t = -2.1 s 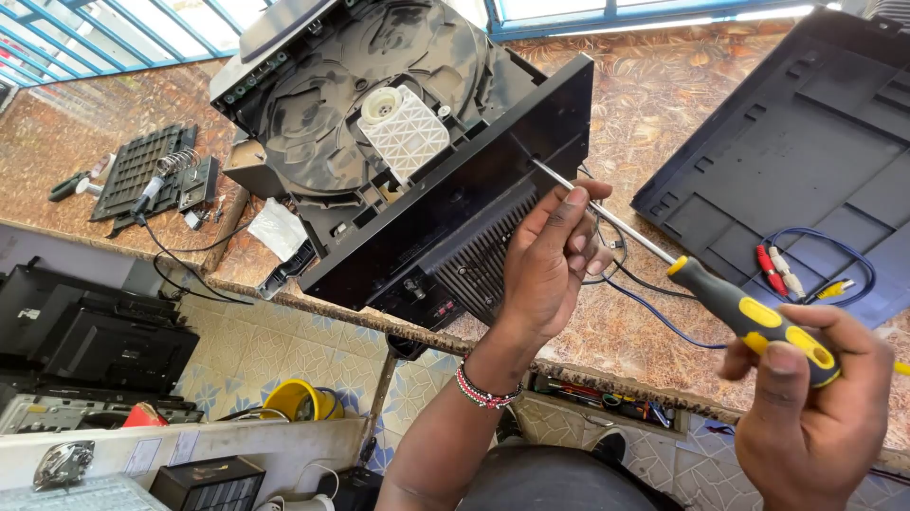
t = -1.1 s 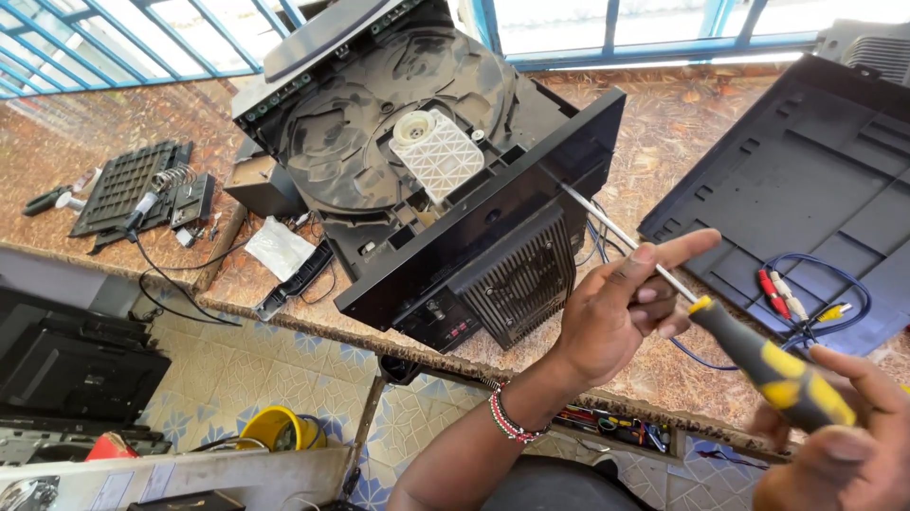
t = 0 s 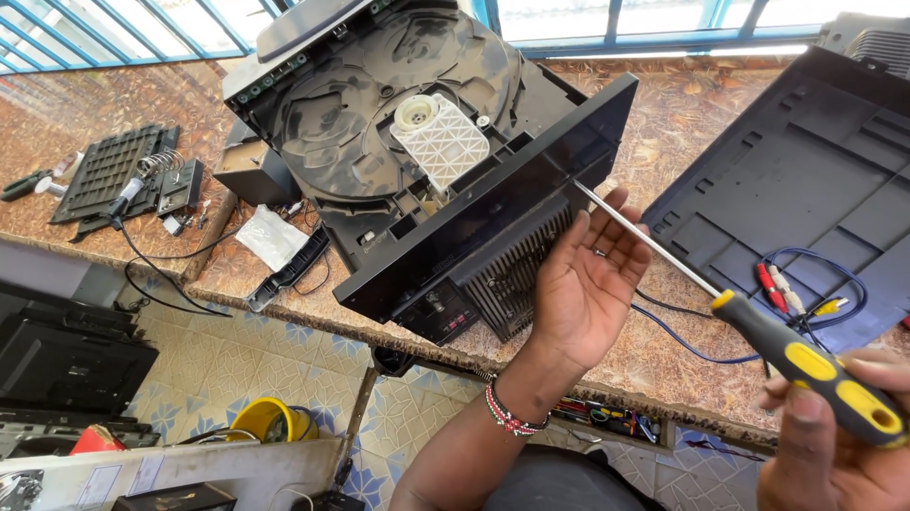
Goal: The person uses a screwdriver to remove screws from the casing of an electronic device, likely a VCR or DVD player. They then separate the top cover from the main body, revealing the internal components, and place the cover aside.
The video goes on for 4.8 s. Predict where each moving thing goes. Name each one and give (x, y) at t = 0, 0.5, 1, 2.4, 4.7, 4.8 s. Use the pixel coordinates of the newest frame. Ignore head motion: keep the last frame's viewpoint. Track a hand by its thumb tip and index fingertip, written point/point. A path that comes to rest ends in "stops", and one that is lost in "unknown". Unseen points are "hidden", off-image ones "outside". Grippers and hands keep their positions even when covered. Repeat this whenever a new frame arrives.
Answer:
yellow and black screwdriver: (731, 305) (725, 303) (731, 305) (711, 307) hidden (617, 417)
black stereo unit with disc carousel: (441, 163) (441, 163) (441, 163) (441, 163) (396, 174) (394, 173)
left hand: (585, 215)/(619, 192) (610, 220)/(626, 197) (610, 226)/(622, 196) (646, 264)/(651, 265) (385, 318)/(348, 291) (389, 317)/(353, 289)
right hand: (811, 396)/(850, 367) (806, 390)/(843, 363) (815, 396)/(856, 367) (780, 403)/(847, 388) unknown

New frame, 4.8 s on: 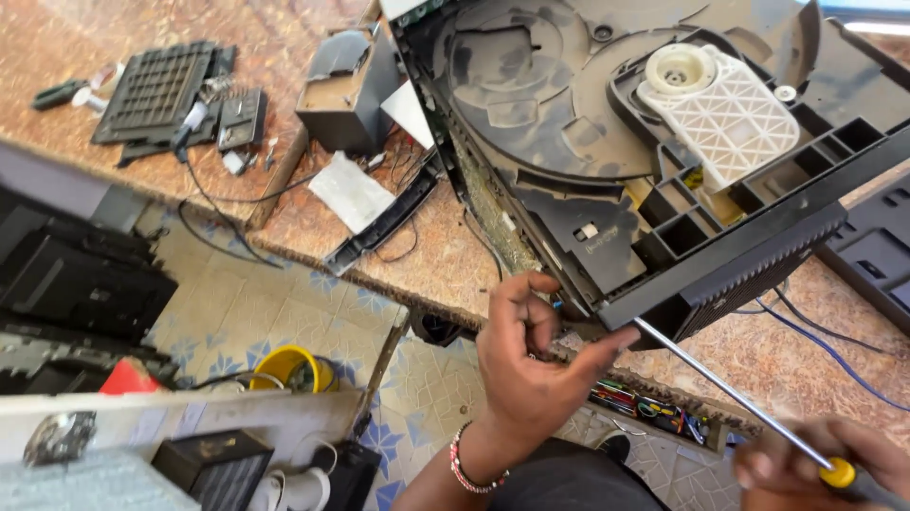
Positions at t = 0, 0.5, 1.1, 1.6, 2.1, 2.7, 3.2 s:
yellow and black screwdriver: (829, 467) outside (866, 443) (854, 459) (887, 442) (869, 458) outside
black stereo unit with disc carousel: (663, 148) (631, 148) (647, 162) (655, 168) (671, 176) (675, 171) (676, 168)
left hand: (625, 333)/(554, 285) (620, 326)/(551, 291) (612, 337)/(552, 310) (616, 339)/(557, 316) (567, 281)/(525, 344) (563, 259)/(553, 311) (561, 261)/(555, 309)
right hand: (866, 449)/(823, 464) (720, 442)/(690, 369) (759, 386)/(697, 339) (731, 391)/(687, 340) (762, 377)/(709, 333) (738, 387)/(694, 340) (680, 378)/(675, 389)

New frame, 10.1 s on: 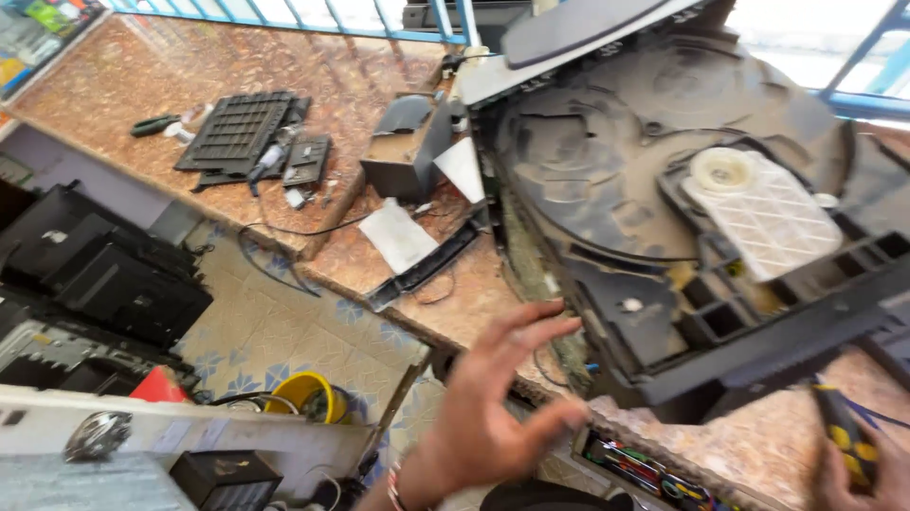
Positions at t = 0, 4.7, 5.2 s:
black stereo unit with disc carousel: (697, 234) (708, 205) (711, 205)
left hand: (579, 409)/(573, 325) (636, 371)/(622, 302) (627, 366)/(656, 329)

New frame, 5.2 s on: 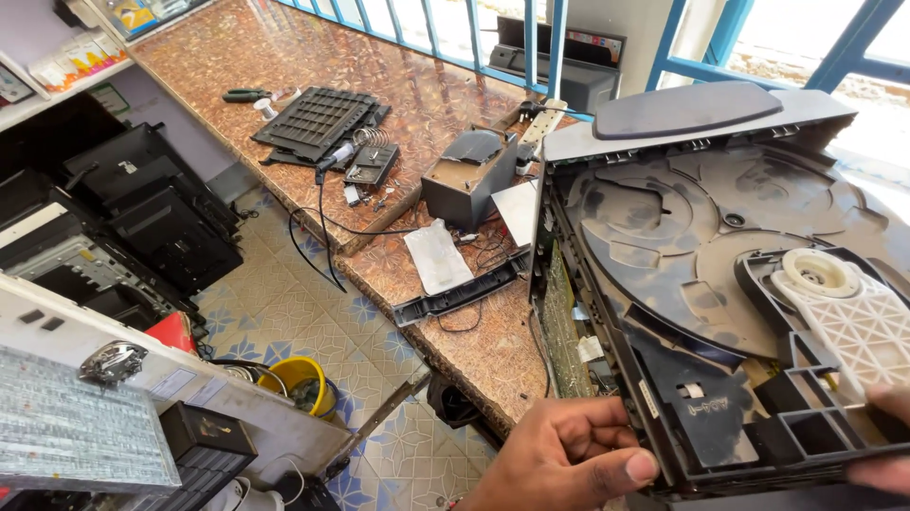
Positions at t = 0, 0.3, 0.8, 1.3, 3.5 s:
left hand: (652, 462)/(685, 432) (642, 453)/(677, 436) (556, 240)/(534, 215) (577, 141)/(536, 174) (650, 432)/(580, 330)

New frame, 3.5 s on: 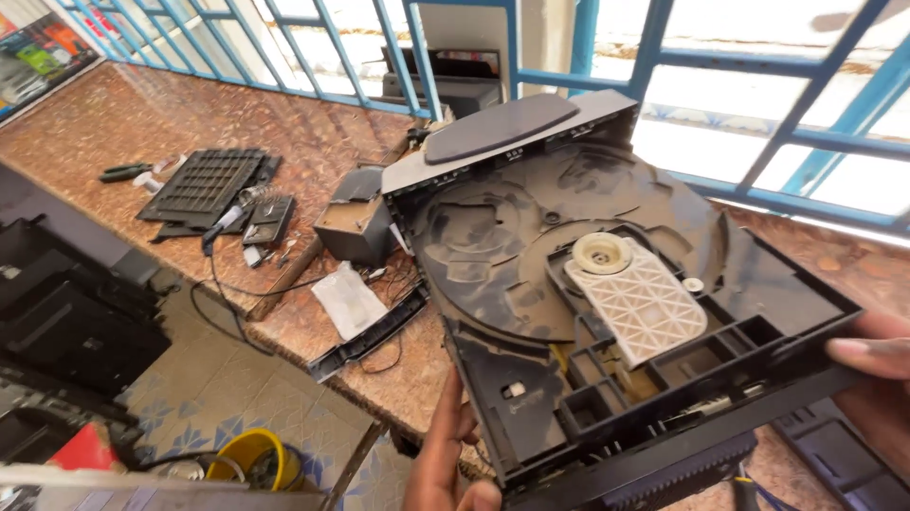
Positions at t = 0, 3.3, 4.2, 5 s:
left hand: (492, 462)/(448, 364) (466, 428)/(450, 336) (510, 158)/(461, 126) (520, 165)/(474, 129)
right hand: (833, 353)/(777, 329) (713, 197)/(711, 282) (698, 187)/(681, 259) (729, 214)/(699, 229)

